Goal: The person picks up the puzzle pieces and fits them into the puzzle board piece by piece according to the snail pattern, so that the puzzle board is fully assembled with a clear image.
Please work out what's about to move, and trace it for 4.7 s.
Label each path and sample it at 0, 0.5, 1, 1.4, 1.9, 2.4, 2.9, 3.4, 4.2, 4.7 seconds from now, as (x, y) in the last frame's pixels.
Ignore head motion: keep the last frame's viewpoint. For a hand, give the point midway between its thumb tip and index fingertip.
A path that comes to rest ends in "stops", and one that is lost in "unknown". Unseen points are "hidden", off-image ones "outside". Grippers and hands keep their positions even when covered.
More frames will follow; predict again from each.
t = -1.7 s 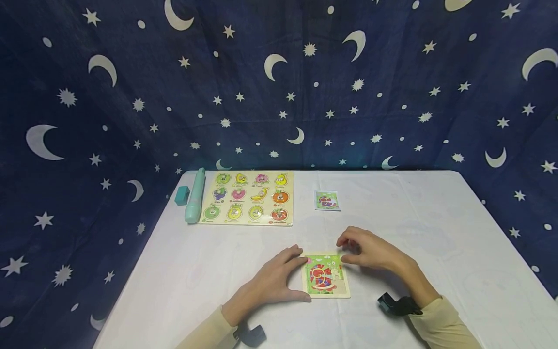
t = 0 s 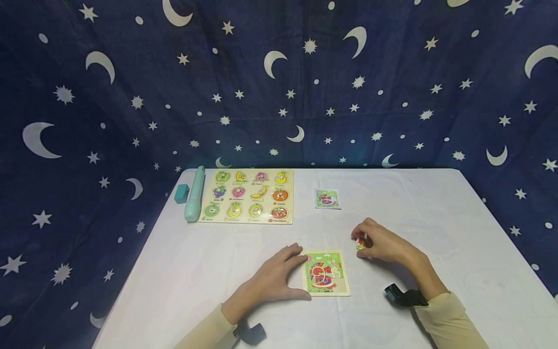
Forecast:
small red and green puzzle piece: (360, 242) (361, 242) (363, 241) (360, 244) (352, 256) (343, 268) (341, 275) stops
right hand: (358, 248) (361, 244) (363, 245) (362, 241) (352, 253) (344, 265) (340, 273) (339, 273) (339, 276) (340, 280)

